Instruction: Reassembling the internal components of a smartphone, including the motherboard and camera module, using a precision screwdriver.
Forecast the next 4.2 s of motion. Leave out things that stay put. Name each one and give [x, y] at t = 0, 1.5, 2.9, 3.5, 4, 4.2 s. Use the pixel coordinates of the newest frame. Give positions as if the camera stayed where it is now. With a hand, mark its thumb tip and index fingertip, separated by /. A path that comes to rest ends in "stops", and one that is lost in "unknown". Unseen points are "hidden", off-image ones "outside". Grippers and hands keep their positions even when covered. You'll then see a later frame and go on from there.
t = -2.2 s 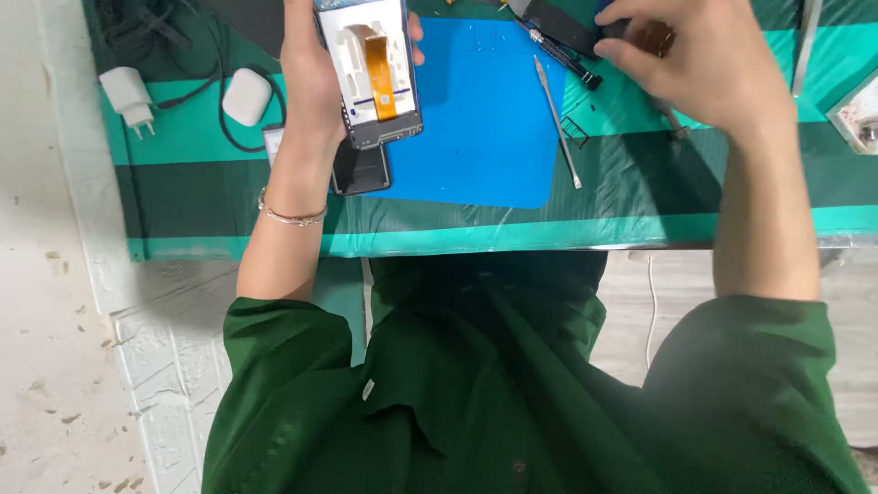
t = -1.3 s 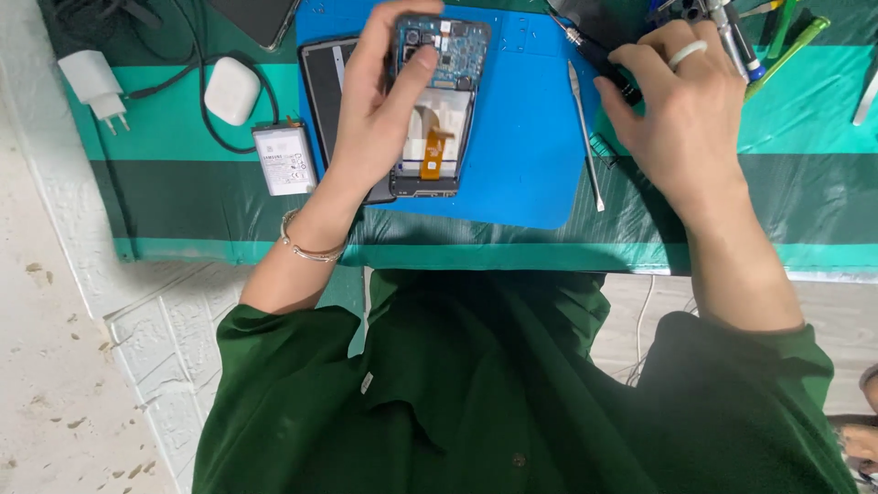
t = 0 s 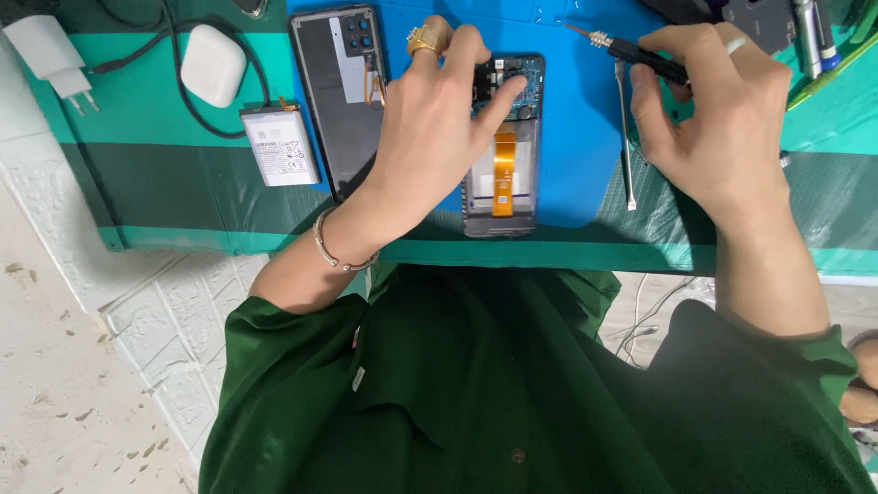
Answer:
black precision screwdriver: [635, 54] [634, 68] [629, 109] [635, 125] [622, 121] [620, 121]
left hand: [519, 78]/[475, 65] [492, 66]/[490, 36] [498, 83]/[512, 75] [528, 121]/[514, 67] [524, 111]/[520, 83] [526, 113]/[520, 84]
right hand: [635, 70]/[647, 43] [636, 88]/[644, 63] [634, 122]/[634, 95] [637, 131]/[637, 110] [625, 130]/[628, 104] [631, 126]/[624, 104]

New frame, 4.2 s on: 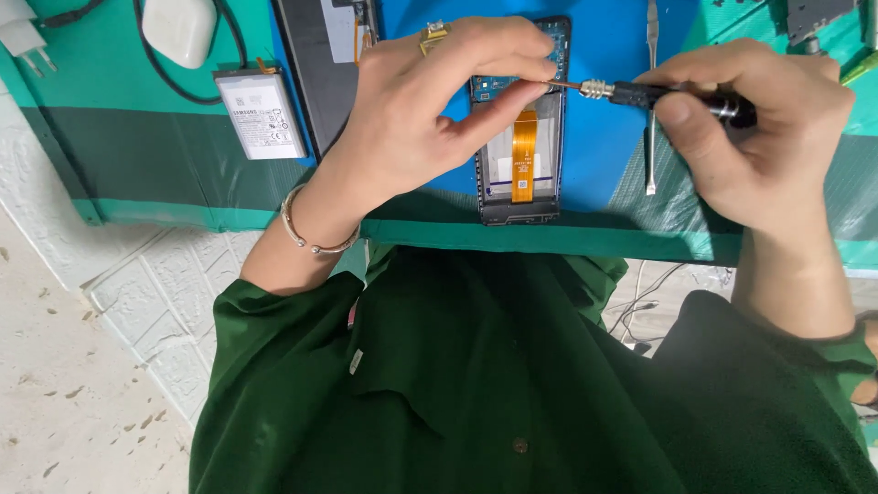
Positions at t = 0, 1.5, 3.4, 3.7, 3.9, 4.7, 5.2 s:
opened smartphone with blue motherboard: [520, 121] [520, 121] [520, 121] [520, 121] [520, 121] [520, 121] [515, 148]
black precision screwdriver: [650, 96] [697, 68] [670, 18] [675, 20] [675, 49] [592, 93] [621, 173]
left hand: [545, 89]/[541, 54] [468, 23]/[452, 6] unknown
right hand: [667, 106]/[659, 77] [685, 85]/[711, 47] [663, 18]/outside [665, 32]/[691, 11] [670, 63]/[696, 39] [601, 111]/[609, 98] [618, 202]/[625, 172]

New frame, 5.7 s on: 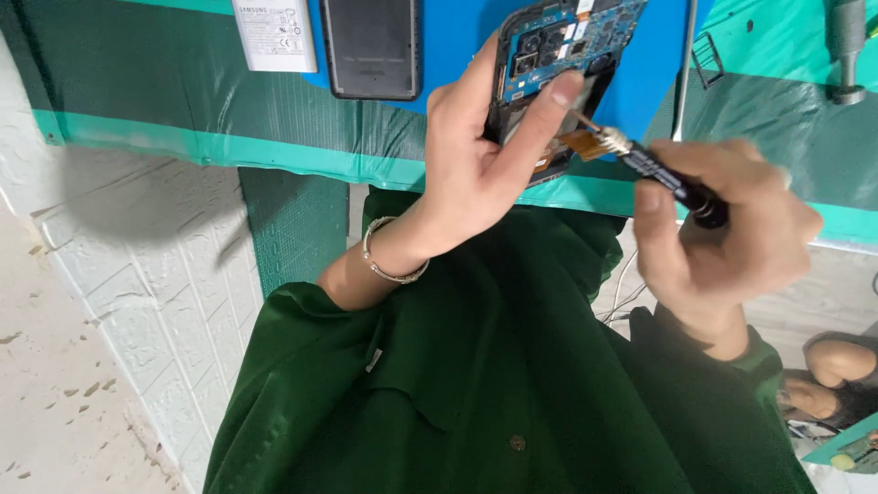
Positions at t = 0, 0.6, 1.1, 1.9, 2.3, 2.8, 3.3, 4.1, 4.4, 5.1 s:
opened smartphone with blue motherboard: [560, 80] [554, 91] [555, 89] [571, 94] [579, 94] [580, 94] [586, 92] [589, 93] [590, 93] [598, 90]
black precision screwdriver: [649, 167] [614, 180] [611, 184] [616, 197] [631, 199] [622, 200] [616, 198] [634, 188] [642, 190] [660, 191]
left hand: [565, 96]/[564, 49] [567, 114]/[555, 49] [563, 118]/[556, 53] [574, 125]/[579, 60] [583, 123]/[588, 55] [581, 121]/[584, 62] [593, 121]/[595, 49] [590, 128]/[597, 64] stops
right hand: [652, 184]/[671, 156] [611, 205]/[631, 169] [605, 214]/[635, 173] [591, 228]/[634, 176] [577, 238]/[662, 159] [585, 238]/[643, 165] [593, 223]/[630, 173] [622, 218]/[647, 173] [626, 225]/[645, 171] [638, 209]/[649, 164]

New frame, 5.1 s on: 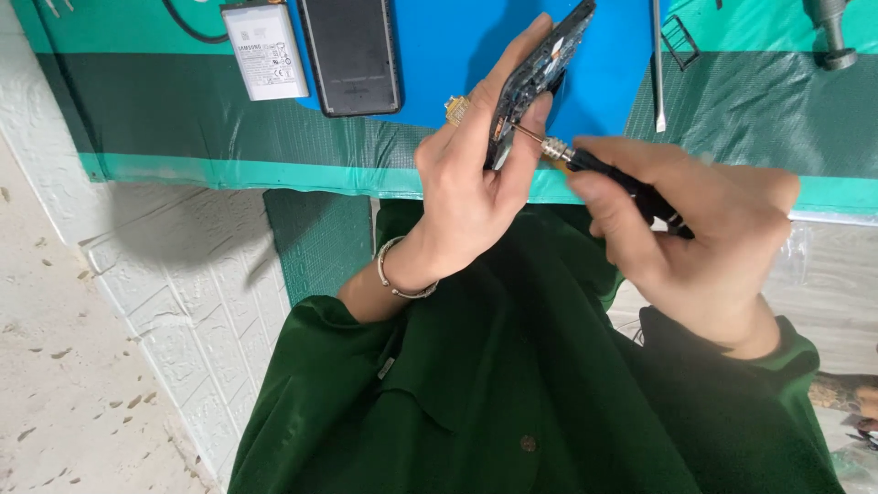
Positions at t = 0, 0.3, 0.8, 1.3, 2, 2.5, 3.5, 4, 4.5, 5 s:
opened smartphone with blue motherboard: [536, 81] [526, 80] [540, 81] [543, 83] [547, 86] [547, 90] [415, 81] [458, 71] [484, 40] [478, 44]
black precision screwdriver: [601, 169] [593, 170] [605, 169] [617, 173] [609, 190] [606, 187] [619, 31] [630, 46] stops
left hand: [539, 119]/[528, 56] [531, 110]/[518, 52] [535, 110]/[533, 57] [543, 114]/[542, 62] [555, 114]/[539, 66] [555, 110]/[539, 66] [380, 31]/[392, 86] [395, 20]/outside [415, 79]/[461, 10] [397, 86]/[512, 22]
right hand: [581, 188]/[590, 145] [571, 179]/[577, 143] [619, 158]/[589, 167] [587, 167]/[589, 157] [571, 193]/[577, 159] [567, 202]/[575, 171] [615, 41]/outside [517, 193]/[544, 145] [527, 172]/[554, 136] [532, 176]/[577, 144]

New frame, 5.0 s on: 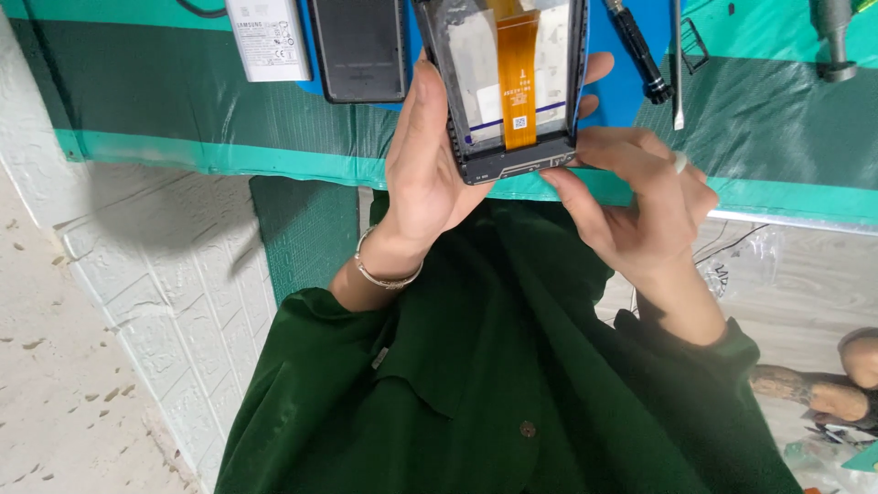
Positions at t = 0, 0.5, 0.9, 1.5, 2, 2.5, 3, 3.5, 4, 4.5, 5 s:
opened smartphone with blue motherboard: [506, 38] [517, 55] [544, 62] [558, 71] [566, 83] [585, 94] [599, 107] [613, 118] [592, 119] [602, 134] [542, 81]
left hand: [423, 78]/[540, 18] [438, 120]/[533, 35] [524, 126]/[522, 41] [534, 129]/[537, 41] [546, 137]/[549, 60] [560, 162]/[565, 69] [564, 178]/[578, 106] [569, 184]/[590, 94] [558, 189]/[568, 124] [574, 213]/[574, 129] [481, 132]/[505, 54]
right hand: [545, 176]/[593, 146] [552, 174]/[575, 157] [597, 150]/[624, 121] [610, 154]/[616, 123] [591, 162]/[615, 127] [627, 127]/[637, 128] [653, 122]/[666, 162] [662, 128]/[695, 169] [677, 139]/[719, 138] [676, 123]/[692, 132] [674, 142]/[675, 135]

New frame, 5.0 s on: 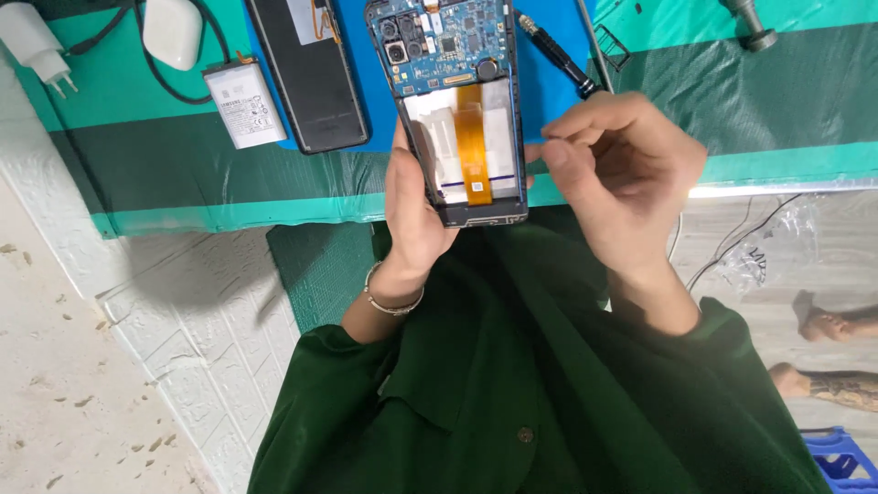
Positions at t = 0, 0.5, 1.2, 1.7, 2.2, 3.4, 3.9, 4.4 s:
opened smartphone with blue motherboard: [456, 107] [391, 96] [426, 131] [435, 137] [444, 138] [454, 138] [488, 150] [496, 153]
flat metal pry tool: [594, 48] [594, 48] [609, 125] [604, 124] [610, 122] [621, 15] [638, 29] [638, 29]
left hand: [405, 158]/[426, 89] [363, 149]/[380, 79] [370, 180]/[417, 101] [388, 196]/[408, 113] [401, 199]/[417, 112] [441, 199]/[430, 114] [474, 213]/[479, 135] [518, 219]/[482, 144]
right hand: [551, 139]/[557, 133] [586, 23]/outside [601, 103]/[601, 93] [595, 115]/[594, 95] [606, 116]/[600, 98] [617, 7]/outside [546, 136]/[561, 136] [542, 152]/[561, 143]

